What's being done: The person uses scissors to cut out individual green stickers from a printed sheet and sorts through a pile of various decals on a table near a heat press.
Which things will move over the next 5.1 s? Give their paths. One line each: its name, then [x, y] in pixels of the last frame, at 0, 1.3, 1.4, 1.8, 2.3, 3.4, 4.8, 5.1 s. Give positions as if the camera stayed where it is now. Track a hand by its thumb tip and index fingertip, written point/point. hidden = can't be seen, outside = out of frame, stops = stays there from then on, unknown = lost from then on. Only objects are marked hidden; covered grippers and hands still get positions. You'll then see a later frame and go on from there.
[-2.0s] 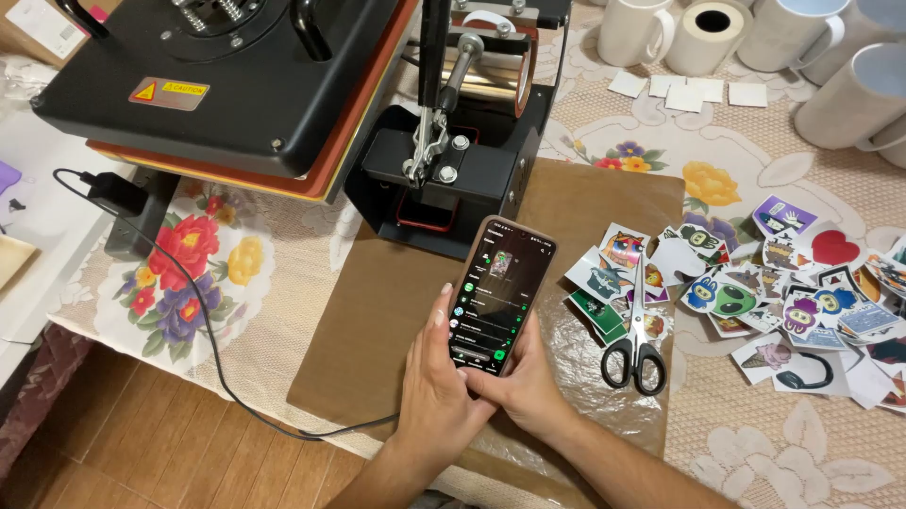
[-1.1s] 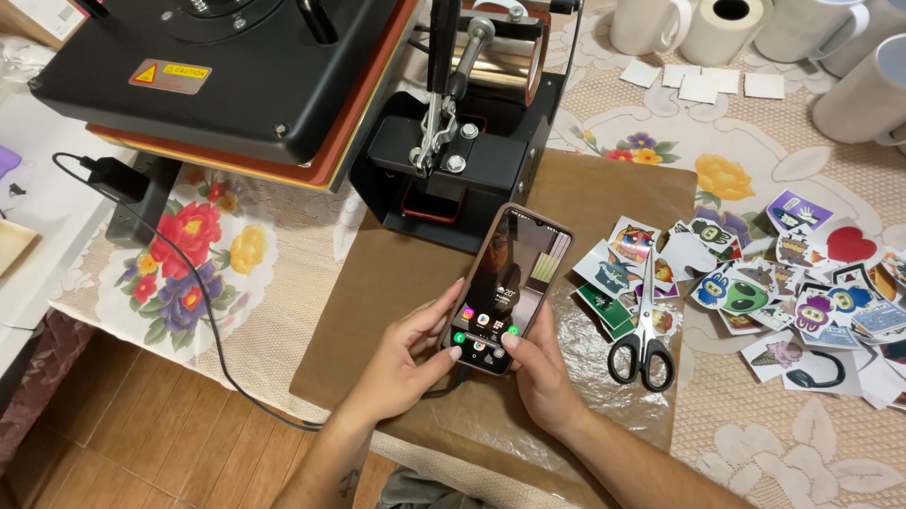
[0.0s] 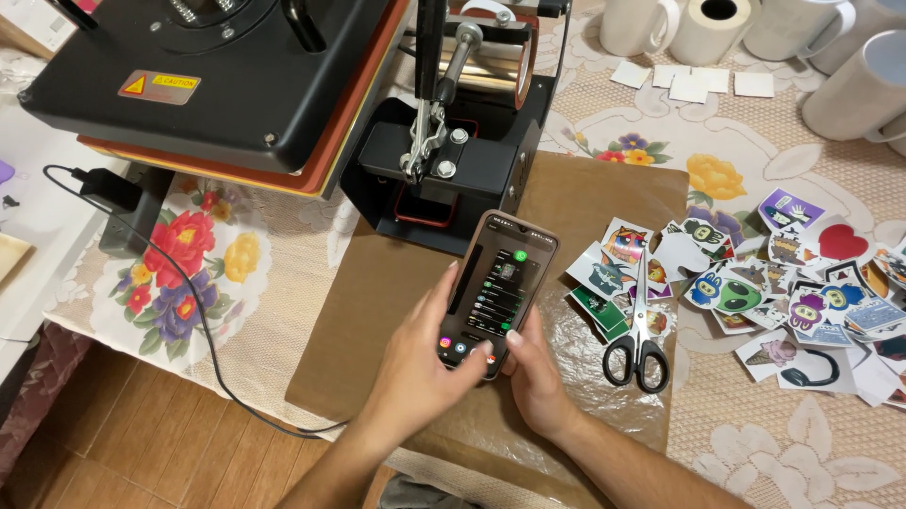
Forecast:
smartphone: [493, 293] [258, 230] stops
left hand: [486, 347]/[455, 262] [279, 269]/[199, 221] [274, 289]/[200, 238] [255, 311]/[224, 272] [275, 303]/[222, 243] [282, 302]/[246, 230] [306, 291]/[274, 233] [480, 312]/[480, 278]
right hand: [506, 334]/[495, 289] [566, 342]/[567, 301] [578, 359]/[578, 315] [609, 361]/[614, 327] [614, 357]/[619, 323] [616, 354]/[623, 324] [619, 356]/[627, 328] [620, 376]/[616, 344]

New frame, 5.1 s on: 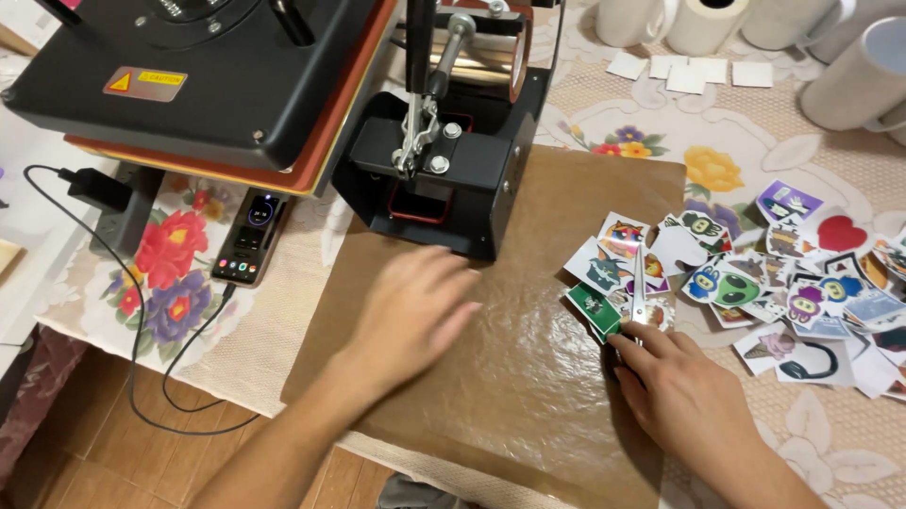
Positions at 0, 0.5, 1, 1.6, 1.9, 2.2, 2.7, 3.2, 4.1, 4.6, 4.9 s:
black-handled scissors: [638, 311] [653, 328] [662, 330] [712, 368] [713, 346] [717, 332] [729, 346] [834, 339] [847, 325] [841, 341] [836, 345]
green rectangular sticker: [595, 310] [599, 321] [588, 318] [578, 290] [619, 319] [625, 334] [619, 341] [680, 315] [782, 249] [805, 259] [806, 262]
left hand: [475, 309]/[475, 274] [591, 334]/[584, 294] [564, 314]/[571, 302] [566, 296]/[561, 293] [602, 323]/[593, 330] [611, 347]/[603, 350] [615, 355]/[619, 348] [680, 315]/[649, 332] [780, 254]/[778, 247] [797, 266]/[767, 275] [797, 271]/[775, 275]
right hand: [617, 371]/[613, 339] [630, 378]/[636, 332] [672, 373]/[663, 320] [654, 381]/[670, 346] [634, 350]/[670, 336] [638, 341]/[666, 328] [638, 351]/[670, 342] [701, 345]/[738, 330] [700, 376]/[733, 393] [711, 384]/[739, 400] [706, 387]/[744, 401]

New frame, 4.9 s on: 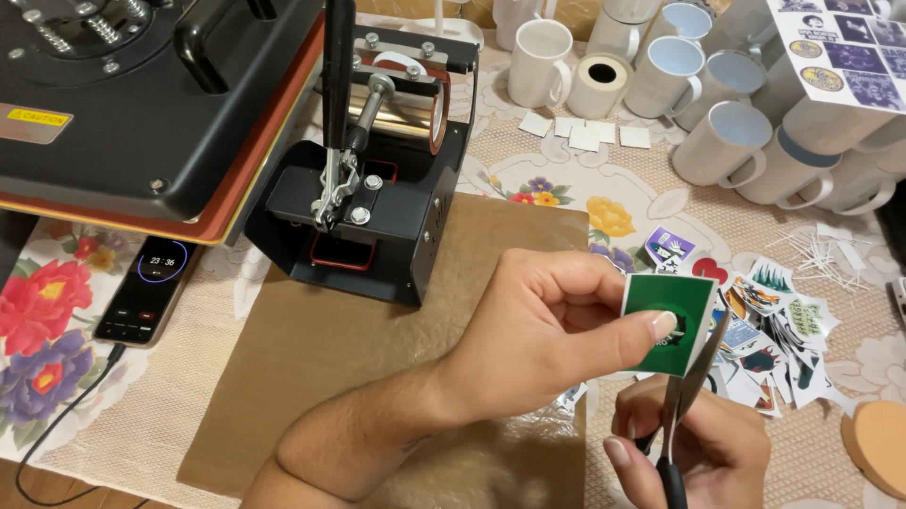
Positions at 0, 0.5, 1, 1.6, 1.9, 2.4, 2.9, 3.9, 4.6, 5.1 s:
black-handled scissors: [671, 416] [673, 415] [672, 413] [672, 413] [670, 415] [670, 412] [669, 411] [667, 392] [587, 437] [589, 447]
green rectangular sticker: [665, 324] [668, 328] [667, 327] [667, 331] [666, 330] [664, 328] [663, 328] [658, 321] [559, 378] [561, 391]
left hand: [661, 330]/[645, 333] [664, 330]/[648, 336] [663, 330]/[647, 333] [665, 335]/[647, 338] [666, 332]/[645, 339] [663, 331]/[642, 338] [663, 329]/[638, 339] [662, 323]/[632, 335] [558, 366]/[546, 372] [560, 377]/[538, 392]
right hand: [605, 433]/[637, 443] [606, 435]/[635, 445] [604, 432]/[634, 444] [606, 435]/[636, 450] [607, 432]/[635, 450] [608, 423]/[628, 443] [607, 421]/[624, 440] [606, 414]/[622, 437] [557, 456]/[579, 471] [557, 465]/[578, 480]

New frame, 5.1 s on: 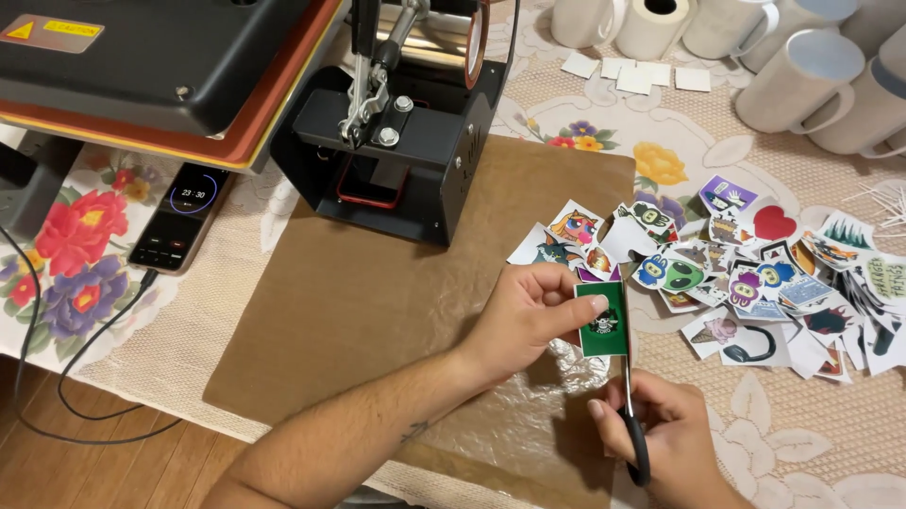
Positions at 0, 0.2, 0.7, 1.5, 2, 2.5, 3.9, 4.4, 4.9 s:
black-handled scissors: [627, 387] [628, 387] [630, 389] [632, 389] [610, 384] [603, 380] [674, 323] [872, 307] outside
green rectangular sticker: [602, 318] [601, 320] [604, 323] [603, 322] [575, 324] [566, 331] [557, 363] [557, 365] [560, 349]
left hand: [602, 303]/[576, 319] [601, 303]/[576, 319] [605, 305]/[579, 321] [606, 306]/[588, 316] [537, 246]/[631, 276] [535, 248]/[619, 279] [617, 343]/[615, 342] [608, 335]/[618, 338] [592, 341]/[608, 314]
right hand: [590, 404]/[613, 421] [593, 405]/[614, 422] [595, 406]/[617, 425] [597, 408]/[617, 429] [580, 409]/[604, 428] [577, 403]/[597, 423] [622, 341]/[643, 338] [811, 289]/[828, 286] outside

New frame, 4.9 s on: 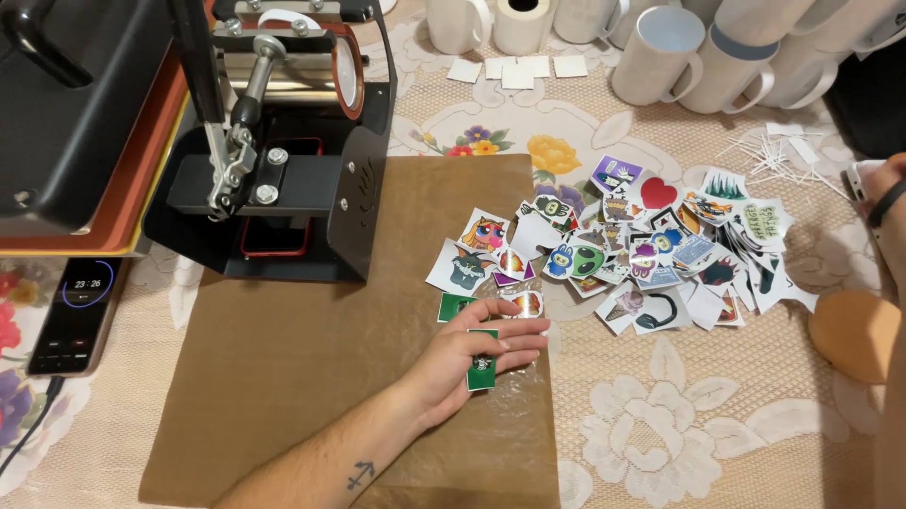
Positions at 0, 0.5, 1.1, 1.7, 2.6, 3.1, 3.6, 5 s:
black-handled scissors: [885, 205] [667, 402] [655, 410] stops
green rectangular sticker: [481, 361] [445, 374] [413, 368] [404, 350] stops
bunch of stickers with forest print: [733, 208] [733, 208] [733, 208] [709, 204] [477, 189] [429, 197] stops
bunch of black, white and red stickers: [762, 266] [762, 266] [762, 266] [762, 266] [762, 266] [762, 266] [750, 262] [652, 210]
left hand: [506, 348]/[519, 317] [476, 375]/[490, 358] [456, 373]/[441, 319] [430, 334]/[421, 314] [421, 329]/[414, 308] [419, 337]/[416, 316] [426, 336]/[424, 320] [423, 337]/[422, 325]
right hand: [841, 178]/[863, 183] [688, 449]/[670, 402] [755, 214]/[801, 216] [700, 220]/[745, 209] [485, 201]/[492, 180] [672, 179]/[691, 156] [759, 256]/[777, 248] [660, 237]/[655, 211]

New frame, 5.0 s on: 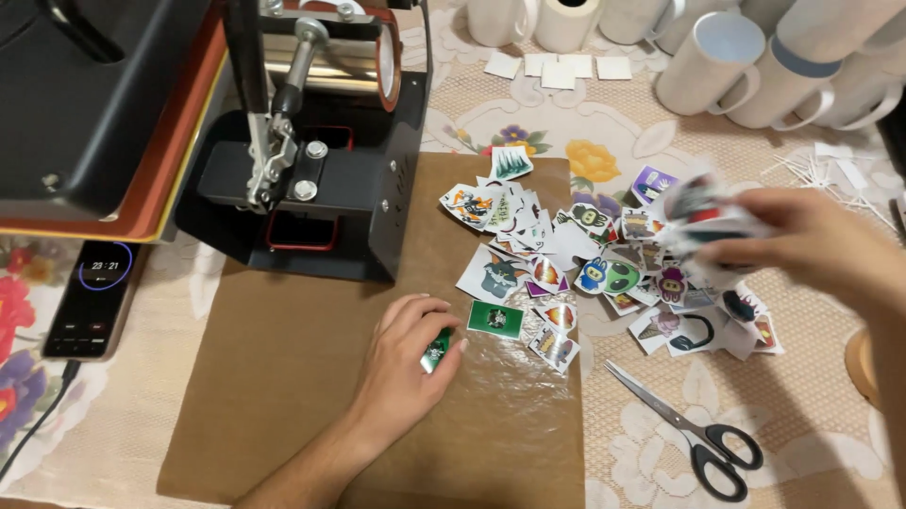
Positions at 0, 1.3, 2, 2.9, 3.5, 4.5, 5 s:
bunch of black, white and red stickers: [705, 226] [527, 252] stops
bunch of stickers with red heart: [668, 266] [668, 266] [656, 227] [578, 150] [526, 187] stops
small bunch of white-backed stickers: hidden hidden [688, 291] [688, 291] [688, 291] [662, 312] [668, 258]
left hand: [459, 342]/[457, 329] [462, 344]/[462, 330] [459, 345]/[456, 333] [454, 341]/[452, 327] [456, 342]/[454, 331] [459, 339]/[459, 328] [433, 328]/[443, 315]
right hand: [707, 254]/[701, 226] [747, 300]/[757, 281] [677, 238]/[706, 230] [605, 160]/[628, 143] [648, 224]/[657, 188] [660, 345]/[666, 277] [675, 291]/[663, 251]

